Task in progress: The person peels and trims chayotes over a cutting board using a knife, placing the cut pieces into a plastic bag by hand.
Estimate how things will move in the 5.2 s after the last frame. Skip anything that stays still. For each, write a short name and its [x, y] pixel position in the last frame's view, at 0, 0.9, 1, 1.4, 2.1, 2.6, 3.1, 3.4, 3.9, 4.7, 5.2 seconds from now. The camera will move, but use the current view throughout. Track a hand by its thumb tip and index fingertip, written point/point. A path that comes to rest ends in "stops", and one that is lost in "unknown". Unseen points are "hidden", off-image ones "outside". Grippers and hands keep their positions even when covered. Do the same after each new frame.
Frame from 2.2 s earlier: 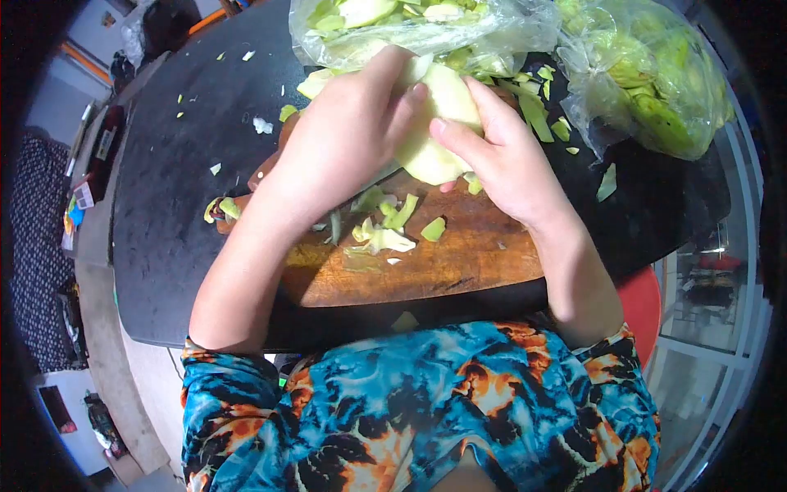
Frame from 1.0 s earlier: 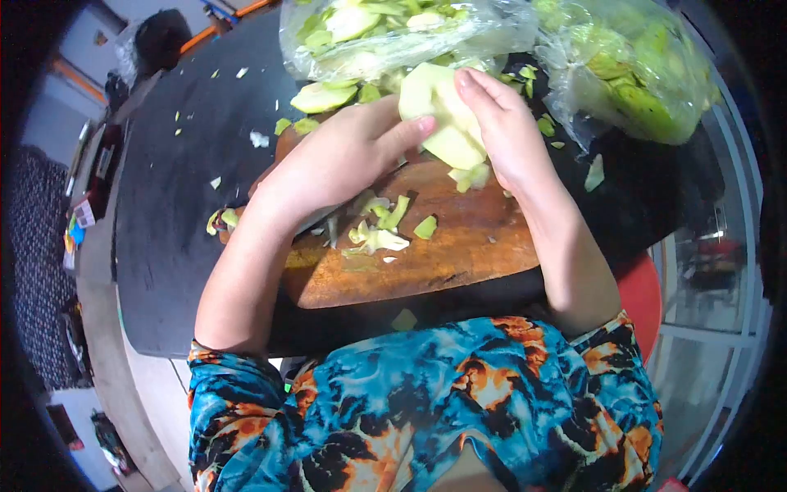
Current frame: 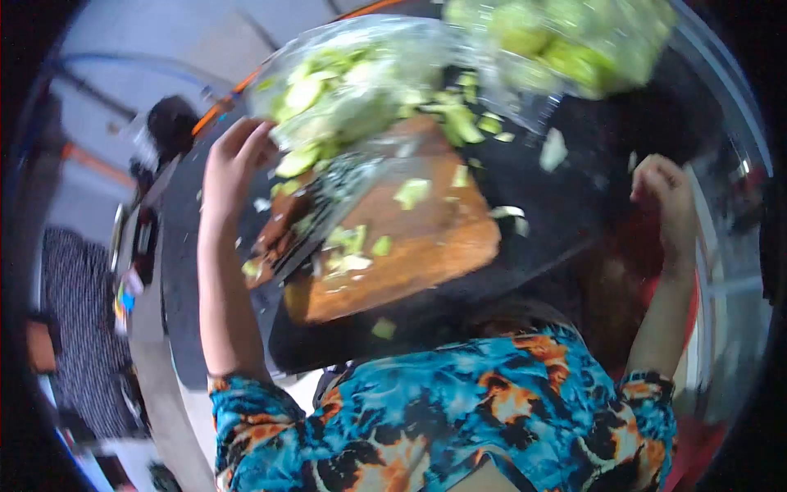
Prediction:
large peeled chayote: [299, 160] [299, 160] [299, 160] [299, 160] [291, 159] [179, 221] [252, 185] [272, 183] [279, 201] [285, 217] [291, 197]
striped cleaver with wooden handle: [322, 207] [322, 207] [322, 207] [322, 207] [322, 207] [334, 243] [379, 90] [374, 100] [324, 186] [365, 168] [355, 235]
left hand: [265, 125]/[274, 130] [290, 81]/[281, 71] [275, 69]/[272, 59] [266, 156]/[261, 168] [271, 156]/[263, 149] [161, 226]/[172, 212] [246, 196]/[247, 168] [260, 190]/[258, 160] [269, 206]/[280, 180] [286, 219]/[290, 187] [287, 217]/[287, 176]
right hand: [641, 171]/[642, 189] [347, 201]/[353, 191] [347, 205]/[353, 194] [474, 194]/[472, 192] [298, 292]/[310, 270] [257, 243]/[299, 220] [359, 110]/[349, 59] [338, 85]/[336, 92] [298, 251]/[286, 177] [345, 229]/[318, 178] [346, 292]/[314, 211]

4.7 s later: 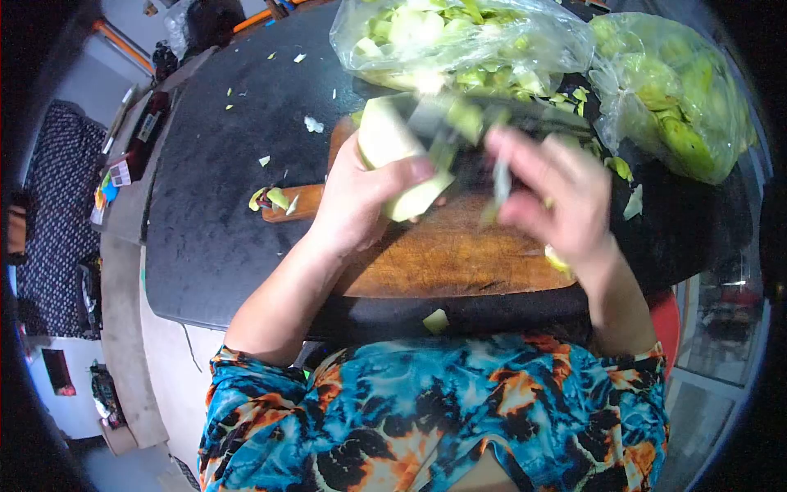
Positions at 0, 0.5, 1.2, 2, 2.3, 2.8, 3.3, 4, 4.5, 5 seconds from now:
large peeled chayote: [401, 157] [407, 141] [401, 152] [396, 148] [372, 151] [376, 171] [397, 180] [375, 170] [386, 182] [382, 190]
striped cleaver with wooden handle: [492, 141] [464, 207] [487, 171] [528, 133] [494, 152] [511, 164] [523, 180] [537, 183] [545, 192] [534, 195]
left hand: [430, 168]/[428, 129] [426, 165]/[420, 113] [442, 187]/[433, 124] [390, 125]/[404, 101] [322, 97]/[395, 91] [346, 105]/[416, 116] [378, 110]/[427, 129] [351, 106]/[411, 110] [369, 115]/[415, 127] [373, 116]/[429, 136]
right hand: [496, 208]/[494, 144] [507, 282]/[498, 183] [523, 252]/[519, 156] [585, 127]/[565, 92] [526, 138]/[509, 110] [537, 149]/[518, 136] [553, 166]/[534, 155] [577, 164]/[572, 120] [583, 175]/[581, 141] [562, 170]/[554, 145]

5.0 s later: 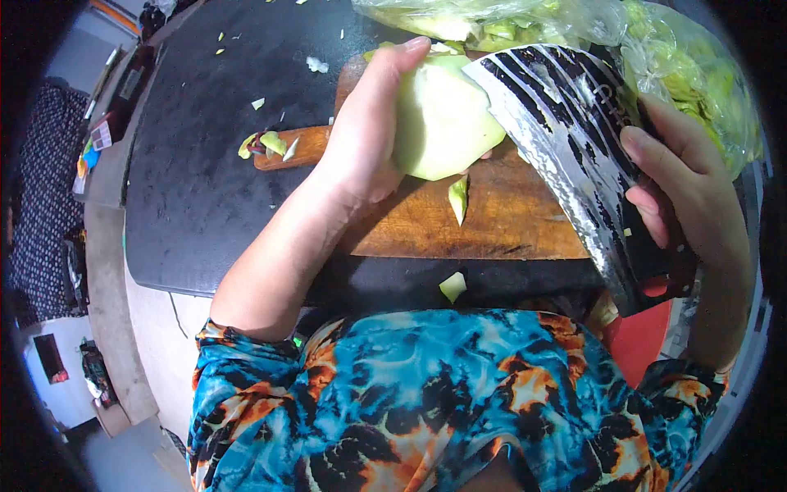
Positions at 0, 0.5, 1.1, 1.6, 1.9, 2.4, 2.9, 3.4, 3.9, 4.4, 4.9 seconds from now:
large peeled chayote: [446, 116] [443, 117] [433, 114] [419, 113] [404, 107] [378, 92] [423, 108] [382, 71] [528, 56] [545, 91] [616, 103]
striped cleaver with wooden handle: [572, 157] [549, 160] [532, 160] [507, 160] [489, 157] [460, 159] [520, 149] [673, 135] [521, 163] [537, 5] [469, 70]
left hand: [419, 36]/[474, 74] [404, 40]/[457, 68] [386, 34]/[474, 49] [383, 41]/[454, 44] [359, 45]/[432, 36] [321, 60]/[389, 26] [371, 35]/[444, 35] [325, 10]/[426, 12] outside [518, 0]/[503, 28] [462, 7]/[458, 20]
right hand: [625, 135]/[608, 108] [600, 139]/[571, 125] [580, 143]/[552, 132] [554, 143]/[536, 138] [533, 138]/[505, 131] [504, 139]/[481, 135] [576, 146]/[547, 127] [706, 128]/[693, 100] [558, 36]/outside [583, 71]/[519, 39] [605, 117]/[600, 58]

